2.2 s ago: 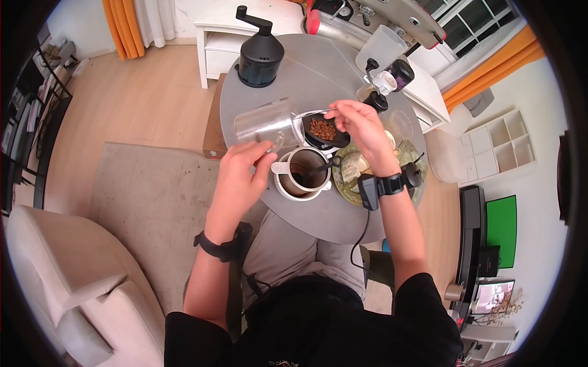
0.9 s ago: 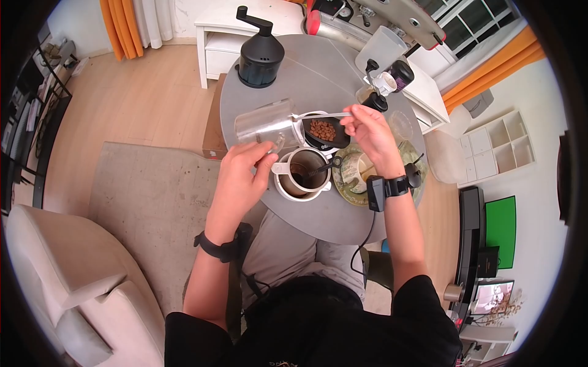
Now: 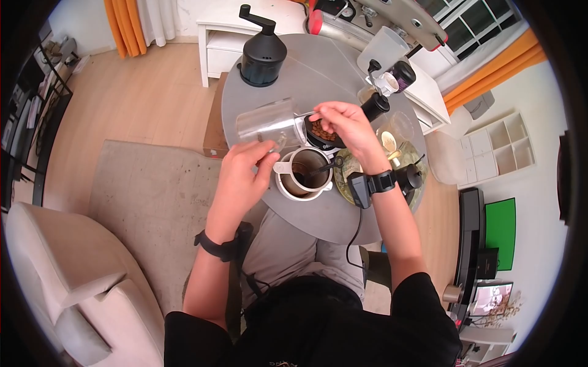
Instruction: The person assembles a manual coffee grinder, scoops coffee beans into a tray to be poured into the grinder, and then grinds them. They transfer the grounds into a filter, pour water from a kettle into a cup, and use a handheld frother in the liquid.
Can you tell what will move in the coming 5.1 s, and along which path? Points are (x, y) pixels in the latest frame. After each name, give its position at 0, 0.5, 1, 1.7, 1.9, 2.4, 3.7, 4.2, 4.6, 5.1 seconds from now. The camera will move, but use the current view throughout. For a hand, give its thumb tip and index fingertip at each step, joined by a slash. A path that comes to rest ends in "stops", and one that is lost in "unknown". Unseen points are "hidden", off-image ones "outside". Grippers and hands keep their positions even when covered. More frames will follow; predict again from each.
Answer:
clear plastic jug: (270, 126) (270, 126) (270, 125) (269, 126) (269, 126) (269, 125) (264, 121) (260, 118) (263, 113) (270, 114)
thin metal spoon: (296, 117) (281, 123) (310, 112) (345, 116) (308, 120) (279, 124) (321, 110) (265, 116) (256, 120) (264, 120)
right hand: (325, 106)/(315, 108) (300, 118)/(293, 126) (349, 101)/(335, 107) (381, 107)/(369, 109) (342, 111)/(330, 113) (302, 116)/(293, 124) (364, 103)/(350, 106) (293, 108)/(286, 107) (328, 117)/(330, 101) (329, 148)/(331, 114)

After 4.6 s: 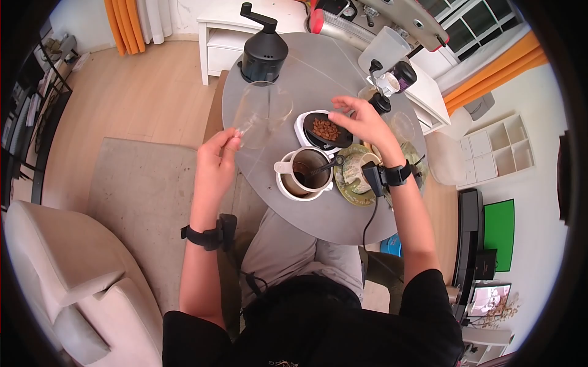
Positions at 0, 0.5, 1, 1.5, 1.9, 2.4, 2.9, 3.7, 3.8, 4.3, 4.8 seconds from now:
clear plastic jug: (264, 112) (271, 113) (271, 112) (271, 112) (271, 113) (271, 114) (274, 116) (282, 115) stops
black oval bean tray: (328, 130) (327, 128) (332, 110) (315, 97) (301, 93) (310, 87) (326, 121) (339, 125) stops
white coffee filter cup: (311, 169) (311, 169) (311, 169) (311, 169) (311, 169) (311, 169) (311, 169) (311, 172) (314, 176) (318, 183) (319, 184)
black plastic spoon: (325, 167) (325, 167) (325, 167) (325, 167) (325, 167) (325, 167) (325, 167) (325, 169) (324, 174) (322, 194) (319, 195)
brown coffee beans: (325, 129) (324, 128) (328, 109) (313, 96) (289, 99) (270, 120) stops
left hand: (237, 138)/(238, 133) (264, 152)/(264, 150) (265, 153)/(264, 149) (265, 153)/(264, 149) (264, 153)/(265, 151) (265, 153)/(265, 150) (266, 154)/(265, 155) (288, 165)/(272, 181) (291, 167)/(275, 184) (294, 169)/(291, 183) (297, 168)/(294, 178)
right hand: (330, 116)/(331, 101) (330, 148)/(332, 114) (336, 131)/(341, 94) (327, 120)/(327, 76) (327, 108)/(311, 68) (331, 105)/(319, 67) (334, 144)/(337, 111) (327, 168)/(331, 159) (327, 175)/(329, 167) (326, 202)/(328, 194) (322, 203)/(325, 196)

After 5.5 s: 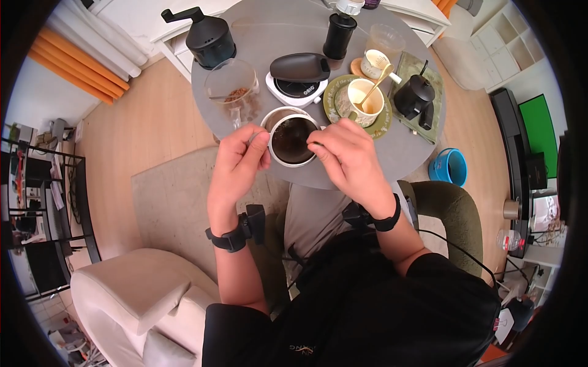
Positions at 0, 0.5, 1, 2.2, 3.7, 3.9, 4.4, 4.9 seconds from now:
black plastic spoon: (308, 143) (309, 140) (310, 148) (310, 151) (308, 145) (310, 151) (306, 156) (309, 147)

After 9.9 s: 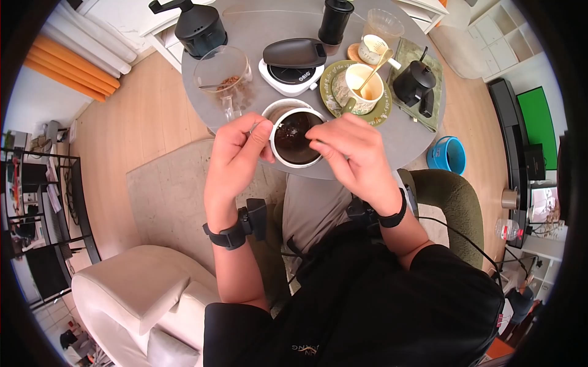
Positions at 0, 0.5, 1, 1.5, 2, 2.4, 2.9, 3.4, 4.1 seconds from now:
black plastic spoon: (308, 138) (314, 133) (305, 145) (298, 148) (309, 132) (311, 135) (309, 144) (304, 151) (307, 146)
right hand: (315, 144)/(316, 137) (319, 142)/(319, 134) (311, 151)/(311, 143) (305, 151)/(306, 144) (314, 141)/(314, 133) (314, 144)/(315, 136) (315, 150)/(315, 142) stops

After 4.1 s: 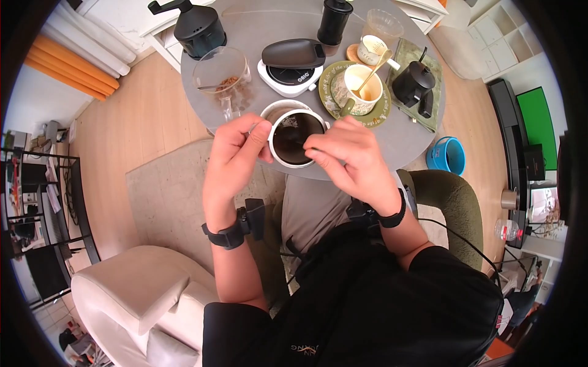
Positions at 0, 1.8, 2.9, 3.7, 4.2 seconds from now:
black plastic spoon: (305, 147) (311, 134) (306, 138) (311, 131) (309, 142)
right hand: (311, 153)/(311, 146) (316, 145)/(315, 139) (314, 148)/(315, 140) (315, 142)/(317, 136) (312, 149)/(313, 141)

